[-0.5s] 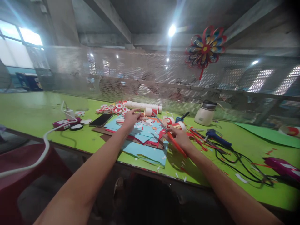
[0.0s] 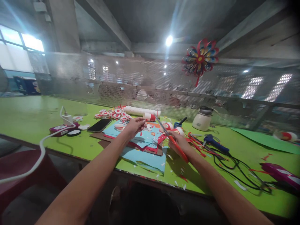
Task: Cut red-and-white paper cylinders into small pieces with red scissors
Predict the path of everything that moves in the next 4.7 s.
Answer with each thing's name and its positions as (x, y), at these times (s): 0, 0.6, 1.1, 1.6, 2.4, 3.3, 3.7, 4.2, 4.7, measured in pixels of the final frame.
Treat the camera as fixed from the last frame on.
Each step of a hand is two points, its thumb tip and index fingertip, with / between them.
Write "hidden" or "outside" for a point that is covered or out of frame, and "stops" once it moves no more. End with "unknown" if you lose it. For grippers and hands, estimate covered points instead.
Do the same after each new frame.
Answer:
red-handled scissors: (172, 138) (174, 138) (171, 137) (177, 131) (176, 134) (174, 145) stops
small red paper piece: (145, 121) (153, 127) (162, 139) (166, 133) (157, 114) (153, 116) stops
left hand: (147, 121)/(146, 121) (153, 128)/(153, 128) (160, 142)/(162, 142) (165, 134)/(167, 136) (158, 113)/(157, 114) (153, 115)/(152, 116) stops
right hand: (169, 142)/(165, 136) (165, 137)/(166, 137) (165, 145)/(162, 136) (170, 134)/(169, 128) (169, 130)/(168, 133) (169, 144)/(168, 147) (169, 145)/(168, 147) (169, 145)/(168, 147) (169, 145)/(167, 145)

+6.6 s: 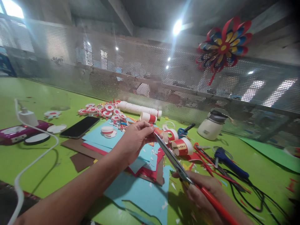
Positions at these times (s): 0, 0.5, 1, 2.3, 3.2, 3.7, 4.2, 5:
right hand: (186, 184)/(173, 185) (186, 186)/(173, 183) (186, 185)/(173, 181) (187, 185)/(175, 185) (183, 184)/(173, 186) (181, 186)/(175, 187) (181, 187)/(173, 185) (182, 185)/(173, 181)

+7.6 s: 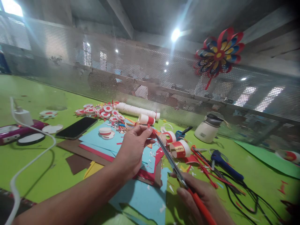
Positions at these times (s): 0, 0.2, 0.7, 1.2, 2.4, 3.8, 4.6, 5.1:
right hand: (178, 186)/(171, 182) (177, 187)/(170, 183) (177, 188)/(170, 180) (177, 189)/(171, 181) (182, 190)/(170, 185) (181, 189)/(173, 185) (181, 187)/(172, 184) (185, 188)/(172, 186)

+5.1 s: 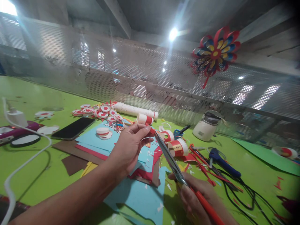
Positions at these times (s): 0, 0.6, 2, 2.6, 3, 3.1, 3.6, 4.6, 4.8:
right hand: (181, 186)/(169, 185) (179, 188)/(169, 186) (178, 188)/(169, 186) (179, 185)/(169, 183) (179, 189)/(169, 185) (179, 190)/(169, 185) (178, 188)/(170, 183) (176, 190)/(168, 183) (180, 189)/(168, 184)

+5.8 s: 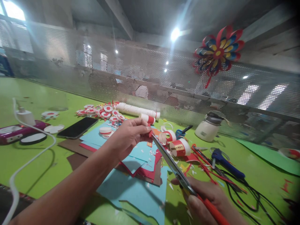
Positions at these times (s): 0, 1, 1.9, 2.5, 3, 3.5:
red-handled scissors: (188, 186) (182, 192) (186, 182) stops
small red paper piece: (150, 133) (148, 128) (155, 130) (156, 132) stops
left hand: (153, 129)/(151, 131) (151, 123)/(147, 126) (154, 128)/(154, 131) (156, 129)/(156, 133) (159, 129)/(158, 134) (159, 129)/(158, 135)
right hand: (186, 196)/(174, 201) (177, 206)/(171, 201) (185, 185)/(171, 184) (187, 187)/(172, 183) (186, 186)/(173, 182) (185, 184)/(171, 182)

